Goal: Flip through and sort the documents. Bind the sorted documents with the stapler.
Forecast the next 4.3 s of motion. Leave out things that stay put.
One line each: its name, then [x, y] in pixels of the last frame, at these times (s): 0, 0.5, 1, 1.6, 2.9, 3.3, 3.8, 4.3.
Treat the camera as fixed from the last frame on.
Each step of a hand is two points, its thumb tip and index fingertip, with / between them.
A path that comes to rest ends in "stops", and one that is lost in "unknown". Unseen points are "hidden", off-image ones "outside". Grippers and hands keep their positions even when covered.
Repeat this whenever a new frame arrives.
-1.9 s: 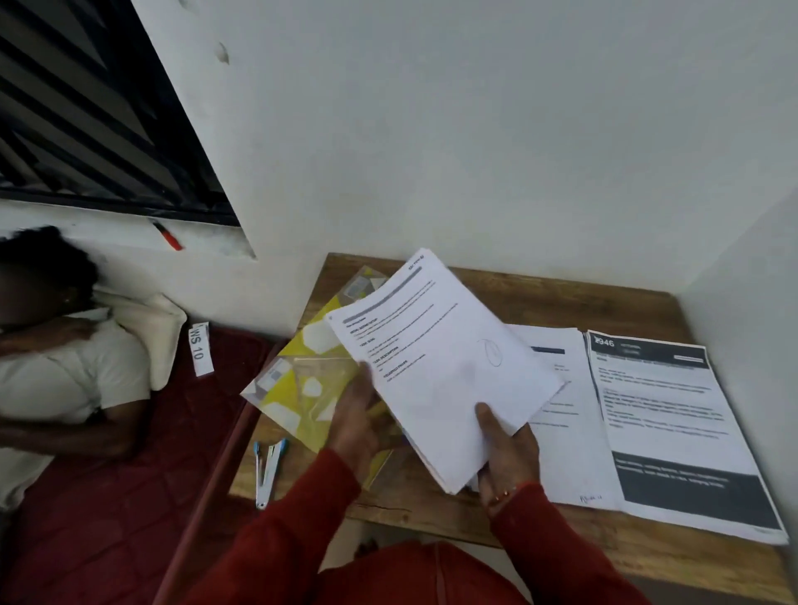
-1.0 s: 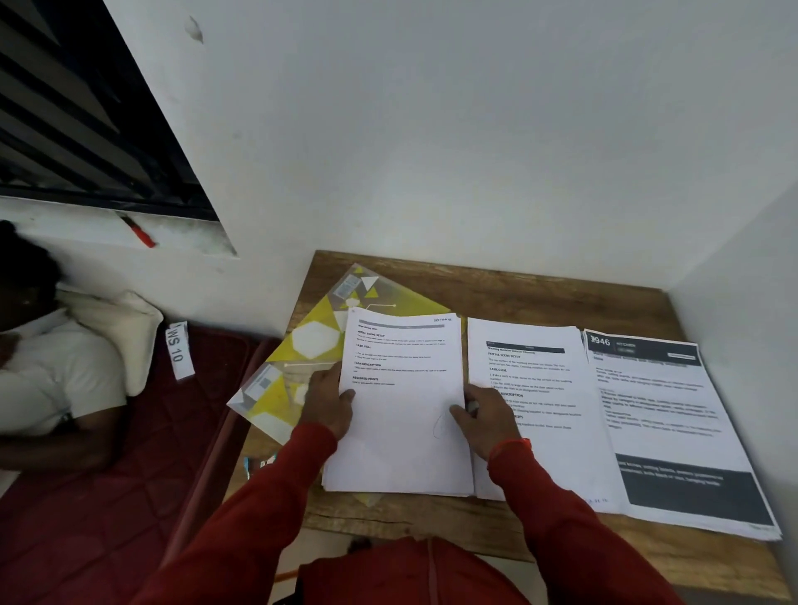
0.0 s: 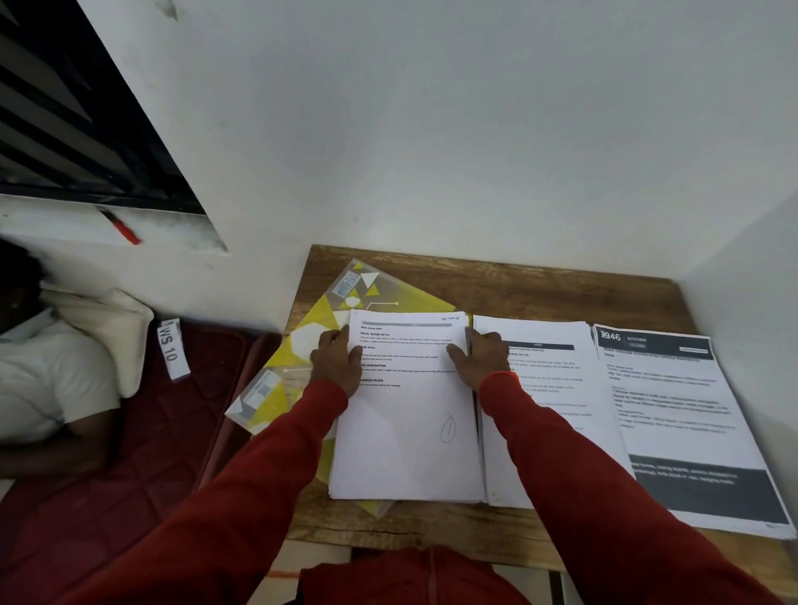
paper stack with gray header stripe: [408, 402] [406, 395] [406, 395] [406, 395] [406, 395] [407, 394] [391, 399] [393, 421]
yellow plastic folder: [318, 343] [327, 376] [330, 339] [378, 249] [410, 221] [407, 250] stops
paper stack with black header stripe: [555, 399] [555, 399] [555, 399] [555, 399] [555, 399] [555, 399] [549, 411] [553, 416]
left hand: [357, 351]/[349, 334] [284, 378]/[263, 361] [266, 313]/[266, 304] [306, 156]/[314, 157] [335, 224]/[346, 205] [371, 348]/[349, 355] [347, 369]/[335, 344] [349, 392]/[336, 365]
right hand: [452, 345]/[470, 331] [391, 445]/[391, 406] [393, 459]/[395, 418] [395, 462]/[399, 424] [409, 423]/[409, 394] [447, 420]/[467, 395] [461, 399]/[482, 373] [472, 425]/[474, 404]

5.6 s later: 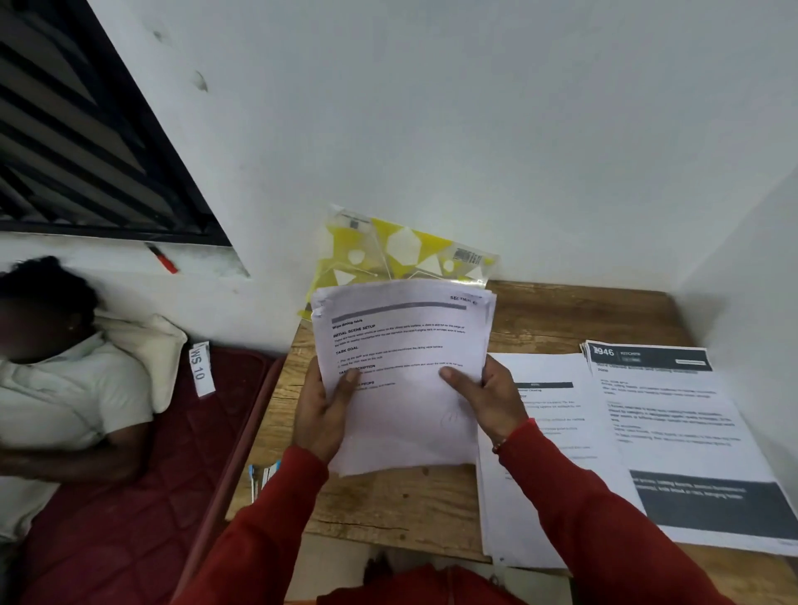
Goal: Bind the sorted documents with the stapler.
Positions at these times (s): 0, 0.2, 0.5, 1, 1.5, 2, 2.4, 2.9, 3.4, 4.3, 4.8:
paper stack with gray header stripe: [403, 380] [405, 371] [403, 380] [403, 396] [408, 410] [411, 428] [403, 452] [396, 451] [398, 447] stops
left hand: [354, 371]/[345, 350] [352, 378]/[332, 357] [353, 395]/[327, 368] [349, 372]/[342, 361] [349, 409]/[351, 395] [353, 430]/[360, 414] [344, 388]/[338, 374] [337, 367]/[335, 346] [337, 364]/[342, 351] [333, 409]/[338, 400] [334, 416]/[336, 408]
right hand: [444, 372]/[446, 354] [447, 377]/[452, 353] [447, 384]/[459, 358] [450, 376]/[447, 366] [455, 399]/[453, 386] [449, 410]/[451, 393] [440, 429]/[446, 412] [432, 358]/[441, 339] [435, 362]/[428, 353] [451, 416]/[460, 416] [452, 413]/[458, 407]

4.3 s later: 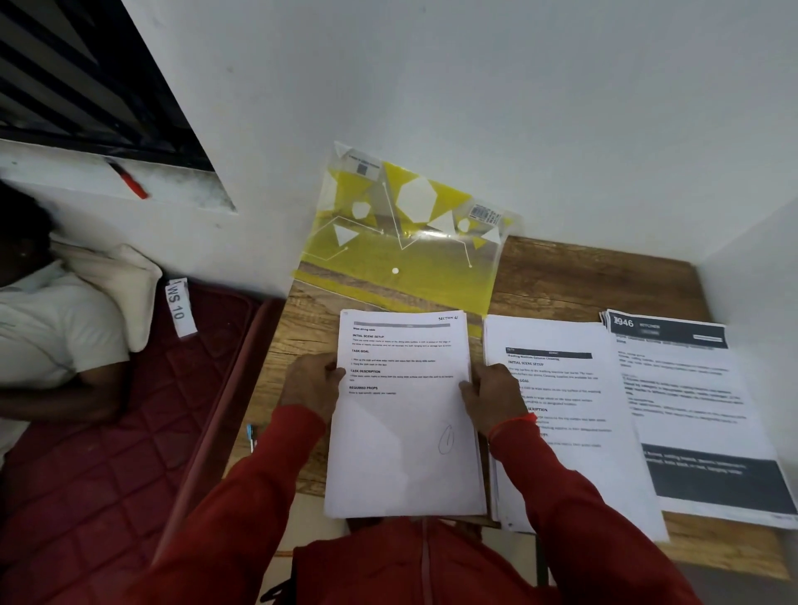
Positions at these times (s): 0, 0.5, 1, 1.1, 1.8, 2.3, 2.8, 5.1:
left hand: [339, 370]/[345, 360] [340, 376]/[342, 368] [342, 377]/[342, 360] [342, 377]/[342, 360] [343, 372]/[342, 358] [341, 347]/[342, 350] [347, 334]/[341, 330] unknown
right hand: [465, 382]/[473, 382] [466, 379]/[470, 372] [462, 405]/[451, 376] [461, 408]/[450, 384] [451, 403]/[465, 377] [453, 405]/[467, 375] [452, 405]/[464, 383] unknown

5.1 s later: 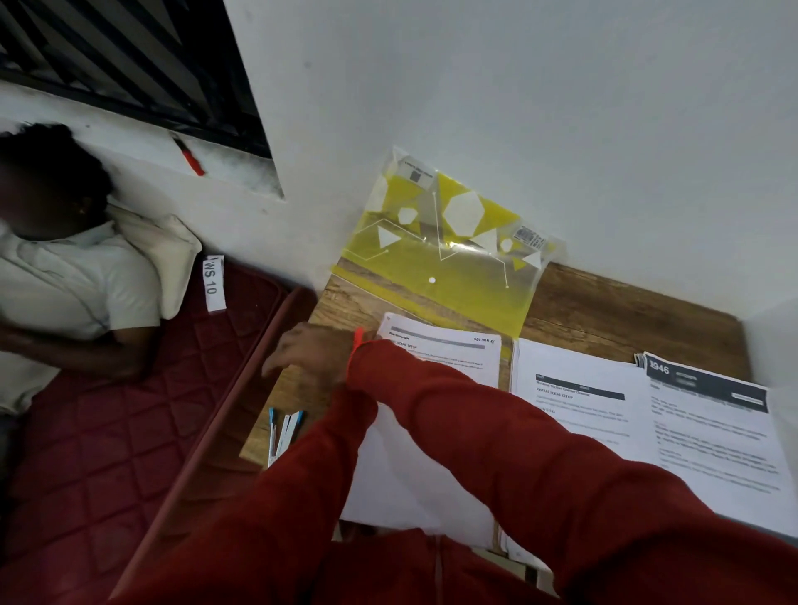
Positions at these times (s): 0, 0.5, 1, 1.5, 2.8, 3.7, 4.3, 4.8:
paper stack with gray header stripe: hidden hidden [420, 428] [431, 426] [441, 428] [439, 433] [411, 409] [389, 393]
blue and white stapler: [282, 437] [276, 435] [397, 297] [442, 320] [442, 320] [443, 325] [503, 326] [441, 403]

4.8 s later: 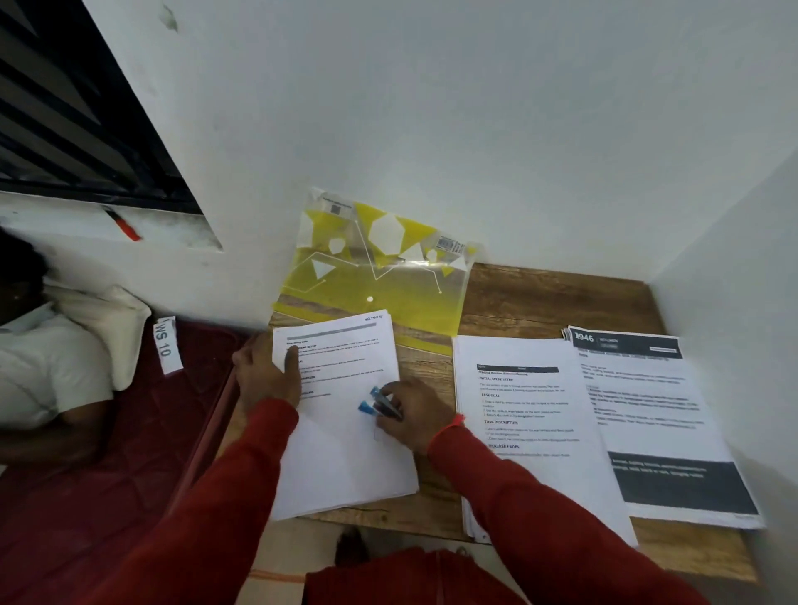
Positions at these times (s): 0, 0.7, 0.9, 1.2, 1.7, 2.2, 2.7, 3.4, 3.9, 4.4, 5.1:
blue and white stapler: [383, 405] [403, 447] stops
paper stack with black header stripe: [534, 427] [523, 436] [532, 438] [535, 444] [553, 406] [577, 358] [598, 368] [621, 350] [574, 374] [572, 371] [531, 346]
left hand: [297, 351]/[280, 343] [453, 401]/[449, 384] [492, 400]/[457, 382] [490, 392]/[466, 393] [494, 375]/[455, 340] [507, 345]/[482, 325] [522, 322]/[499, 311] [501, 324]/[513, 307] [508, 315]/[524, 305] [510, 296]/[500, 286] [511, 285]/[480, 293]
right hand: [375, 421]/[377, 397] [550, 398]/[568, 385] [579, 429]/[612, 415] [575, 426]/[593, 410] [589, 404]/[597, 386] [605, 364]/[632, 342] [638, 341]/[674, 317] [519, 336]/[508, 289] [615, 324]/[622, 282] [611, 319]/[619, 301] [569, 281]/[582, 251]

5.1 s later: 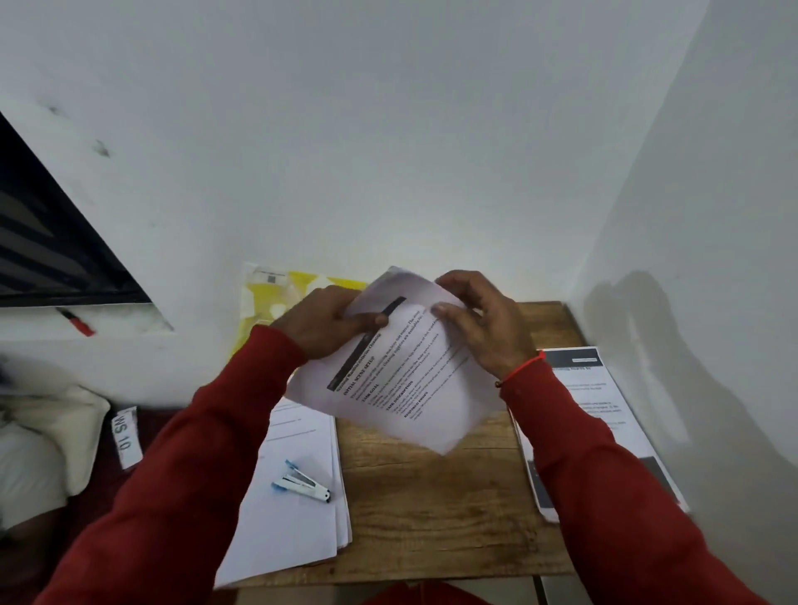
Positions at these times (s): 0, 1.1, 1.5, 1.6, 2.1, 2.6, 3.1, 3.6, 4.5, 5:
paper stack with black header stripe: [401, 364] [433, 396] [433, 396] [432, 396] [424, 389] [432, 429] [444, 409] [433, 409] [442, 372] [434, 398]
left hand: [387, 317]/[370, 329] [370, 401]/[363, 390] [370, 403]/[364, 389] [371, 402]/[364, 389] [373, 368]/[366, 359] [404, 364]/[403, 347] [367, 324]/[379, 330] [375, 331]/[374, 321] [390, 374]/[391, 360] [388, 367]/[390, 356]
right hand: [440, 307]/[445, 281] [489, 400]/[497, 383] [491, 404]/[502, 386] [492, 405]/[502, 385] [488, 391]/[511, 363] [448, 377]/[447, 377] [480, 368]/[475, 359] [470, 375]/[467, 364] [478, 377]/[479, 361] [473, 380]/[470, 364]

